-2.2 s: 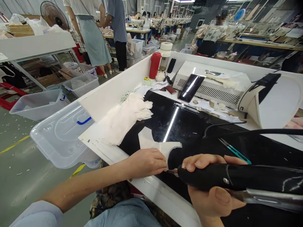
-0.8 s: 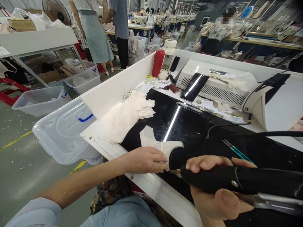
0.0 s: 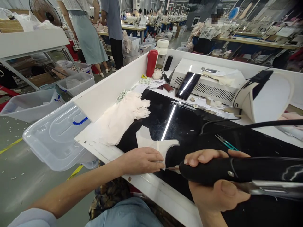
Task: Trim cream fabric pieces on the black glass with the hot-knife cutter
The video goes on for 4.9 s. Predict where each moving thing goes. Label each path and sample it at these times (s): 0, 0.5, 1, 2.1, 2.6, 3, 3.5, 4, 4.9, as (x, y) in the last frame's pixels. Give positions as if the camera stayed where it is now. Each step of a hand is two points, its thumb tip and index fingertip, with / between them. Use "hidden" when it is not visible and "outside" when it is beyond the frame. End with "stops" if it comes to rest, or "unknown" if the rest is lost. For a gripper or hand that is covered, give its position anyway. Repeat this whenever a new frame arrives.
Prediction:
black hot-knife cutter: (239, 173) (237, 173) (236, 172) (234, 173) (241, 185) (279, 170) (256, 150) (255, 148) (264, 154)
curved cream fabric piece: (155, 144) (155, 143) (155, 143) (155, 144) (156, 147) (154, 155) (149, 151) stops
left hand: (162, 170)/(165, 167) (162, 170)/(165, 167) (162, 170)/(165, 167) (162, 170)/(166, 167) (160, 172)/(164, 167) (159, 183)/(162, 177) (171, 167)/(177, 160) (164, 161)/(173, 156) (165, 162)/(173, 155)
right hand: (225, 178)/(232, 153) (216, 175)/(225, 153) (209, 168)/(222, 152) (207, 168)/(219, 152) (209, 183)/(219, 162) (245, 161)/(263, 149) (218, 146)/(236, 138) (211, 145)/(236, 140) (221, 149)/(238, 144)

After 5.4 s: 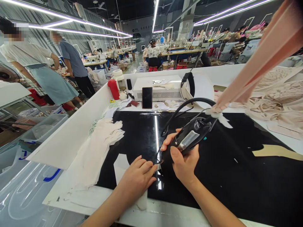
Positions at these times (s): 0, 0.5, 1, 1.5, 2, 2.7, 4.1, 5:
black hot-knife cutter: (189, 136) (192, 139) (191, 141) (196, 144) (183, 140) (189, 139) (198, 150) (204, 169)
left hand: (154, 177)/(158, 167) (155, 177)/(158, 167) (151, 178)/(156, 170) (149, 181)/(153, 174) (151, 181)/(154, 174) (150, 180)/(153, 174) (143, 179)/(151, 170) (152, 188)/(152, 176)
right hand: (168, 144)/(176, 137) (170, 147)/(178, 138) (170, 150)/(178, 140) (175, 151)/(183, 139) (165, 148)/(171, 136) (170, 146)/(177, 135) (173, 158)/(181, 144) (174, 175)/(183, 156)

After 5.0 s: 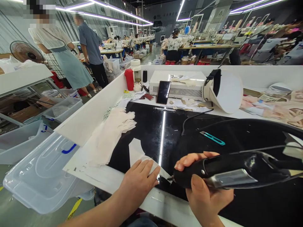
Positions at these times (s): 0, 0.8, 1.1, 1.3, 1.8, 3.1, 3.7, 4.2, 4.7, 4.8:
black hot-knife cutter: (230, 172) (226, 170) (219, 150) (217, 152) (211, 146) (194, 139) (193, 136) (213, 150) (218, 157) (218, 157)
left hand: (158, 179)/(159, 168) (163, 207)/(166, 175) (162, 207)/(164, 175) (162, 208)/(165, 175) (162, 210)/(165, 176) (163, 215)/(165, 180) (147, 178)/(151, 169) (140, 174)/(150, 168) (144, 174)/(150, 170) (148, 176)/(154, 175)
right hand: (190, 171)/(203, 154) (192, 169)/(203, 153) (187, 153)/(198, 141) (184, 154)/(194, 142) (181, 150)/(191, 139) (171, 144)/(182, 133) (173, 141)/(183, 131) (191, 152)/(198, 137) (194, 162)/(199, 144) (193, 162)/(198, 144)

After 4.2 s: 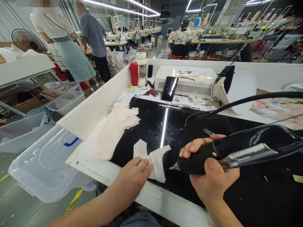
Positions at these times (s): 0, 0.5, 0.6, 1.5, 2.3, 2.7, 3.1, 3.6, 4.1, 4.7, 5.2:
black hot-knife cutter: (230, 153) (235, 162) (235, 162) (234, 163) (228, 151) (227, 151) (226, 148) (225, 151) (231, 163) (232, 163) (223, 155)
curved cream fabric piece: (152, 160) (148, 161) (148, 161) (146, 159) (146, 159) (146, 159) (146, 159) (148, 166) (150, 169) stops
left hand: (142, 171)/(153, 165) (146, 171)/(153, 168) (151, 174)/(157, 173) (161, 176)/(165, 173) (161, 178)/(166, 173) (158, 178)/(166, 172) (158, 179)/(165, 173) (164, 191)/(169, 179) (163, 182)/(164, 175) stops
right hand: (204, 154)/(211, 138) (206, 166)/(212, 146) (205, 165)/(211, 146) (200, 166)/(209, 148) (199, 153)/(209, 139) (196, 155)/(205, 141) (194, 151)/(203, 138) (192, 153)/(201, 141) (196, 166)/(204, 148) (199, 165)/(206, 147) (191, 156)/(201, 142)

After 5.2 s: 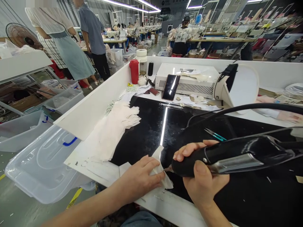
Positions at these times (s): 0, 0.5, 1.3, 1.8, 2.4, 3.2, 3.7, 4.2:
black hot-knife cutter: (227, 158) (223, 155) (220, 154) (223, 153) (225, 156) (215, 148) (209, 142) (204, 137)
curved cream fabric piece: (151, 169) (152, 175) (151, 172) (152, 174) stops
left hand: (161, 183)/(165, 175) (164, 196)/(167, 177) (161, 191)/(163, 173) (159, 170)/(160, 166) (152, 178)/(158, 166) (154, 185)/(160, 170) stops
right hand: (194, 158)/(204, 144) (190, 155)/(200, 142) (187, 156)/(199, 142) (188, 156)/(199, 142) (189, 158)/(199, 144) (184, 150)/(194, 138) (181, 144)/(192, 133) (178, 140)/(189, 130)

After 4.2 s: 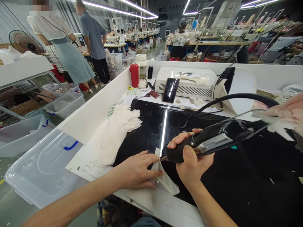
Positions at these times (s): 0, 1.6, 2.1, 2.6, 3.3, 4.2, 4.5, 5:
black hot-knife cutter: (208, 140) hidden outside stops
curved cream fabric piece: (157, 179) (148, 157) (156, 180) outside outside outside outside outside
teal thread snips: (232, 146) hidden hidden (266, 191) outside (195, 226) outside outside
left hand: (158, 190)/(163, 174) (152, 164)/(153, 161) (163, 188)/(162, 181) outside/(168, 212) outside outside outside outside

